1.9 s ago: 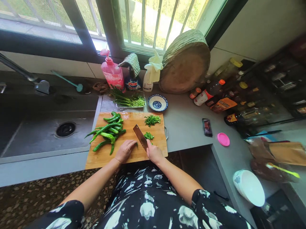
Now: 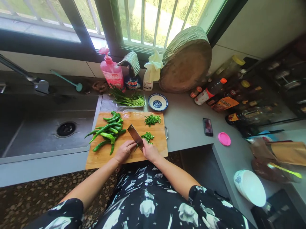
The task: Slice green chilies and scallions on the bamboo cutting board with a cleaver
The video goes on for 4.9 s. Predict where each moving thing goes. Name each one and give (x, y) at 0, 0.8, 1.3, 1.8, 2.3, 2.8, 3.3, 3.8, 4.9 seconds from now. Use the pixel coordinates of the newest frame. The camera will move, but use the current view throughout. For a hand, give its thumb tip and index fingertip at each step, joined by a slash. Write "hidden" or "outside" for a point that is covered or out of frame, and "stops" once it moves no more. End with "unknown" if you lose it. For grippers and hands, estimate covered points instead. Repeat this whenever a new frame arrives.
thick light green chili: (109, 136) (109, 136) (109, 136) (109, 136) (109, 136) (111, 136) (117, 129) (138, 144) (139, 143)
left hand: (134, 146)/(137, 145) (135, 145)/(137, 144) (135, 145)/(137, 144) (135, 144)/(137, 142) (103, 144)/(106, 142) (105, 137)/(109, 134) (115, 134)/(116, 130) (138, 146)/(141, 143) (135, 145)/(139, 143)
right hand: (144, 148)/(143, 139) (144, 152)/(145, 142) (142, 153)/(141, 140) (147, 149)/(148, 140) (149, 148)/(148, 140) (149, 148)/(148, 140) (149, 148)/(149, 140) (148, 148)/(148, 140) (148, 154)/(145, 144)

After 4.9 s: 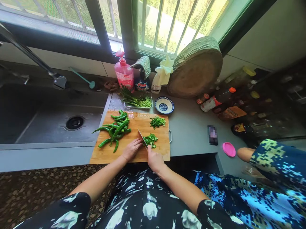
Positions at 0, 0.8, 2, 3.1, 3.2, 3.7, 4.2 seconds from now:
right hand: (152, 156)/(149, 145) (149, 151)/(147, 139) (147, 150)/(146, 139) (148, 149)/(146, 139) (150, 148)/(149, 138) (149, 151)/(149, 141) (150, 154)/(147, 144)

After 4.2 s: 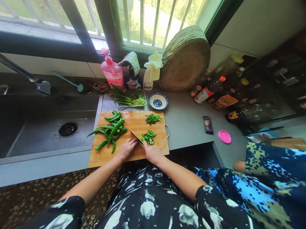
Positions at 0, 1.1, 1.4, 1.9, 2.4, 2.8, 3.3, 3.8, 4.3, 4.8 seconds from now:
right hand: (148, 150)/(144, 142) (145, 148)/(144, 138) (144, 152)/(144, 142) (143, 148)/(142, 139) (144, 149)/(145, 139) (144, 151)/(144, 141) (145, 148)/(146, 138) (143, 149)/(144, 139) (143, 150)/(143, 140) (143, 147)/(144, 136)

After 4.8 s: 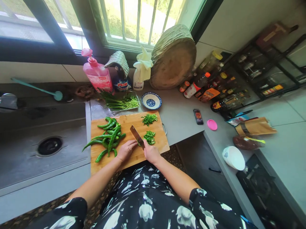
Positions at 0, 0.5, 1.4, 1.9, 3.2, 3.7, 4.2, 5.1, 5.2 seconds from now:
cleaver: (137, 135) (136, 136) (138, 136) (138, 136) (137, 140) (143, 139) (143, 138) (141, 140) (139, 136)
slender green chili: hidden hidden hidden (110, 120) (110, 121) (112, 118) (136, 144) (140, 143) (140, 143)
left hand: (134, 146)/(138, 144) (134, 146)/(137, 144) (135, 147)/(138, 145) (136, 146)/(139, 144) (111, 126)/(112, 126) (113, 121)/(112, 120) (134, 144)/(135, 144) (135, 147)/(140, 144) (135, 147)/(140, 145)
right hand: (145, 149)/(145, 138) (145, 150)/(143, 140) (146, 150)/(145, 140) (147, 150)/(146, 141) (146, 151)/(145, 142) (150, 150)/(150, 141) (151, 149)/(152, 141) (148, 155)/(147, 145) (146, 152)/(145, 143)

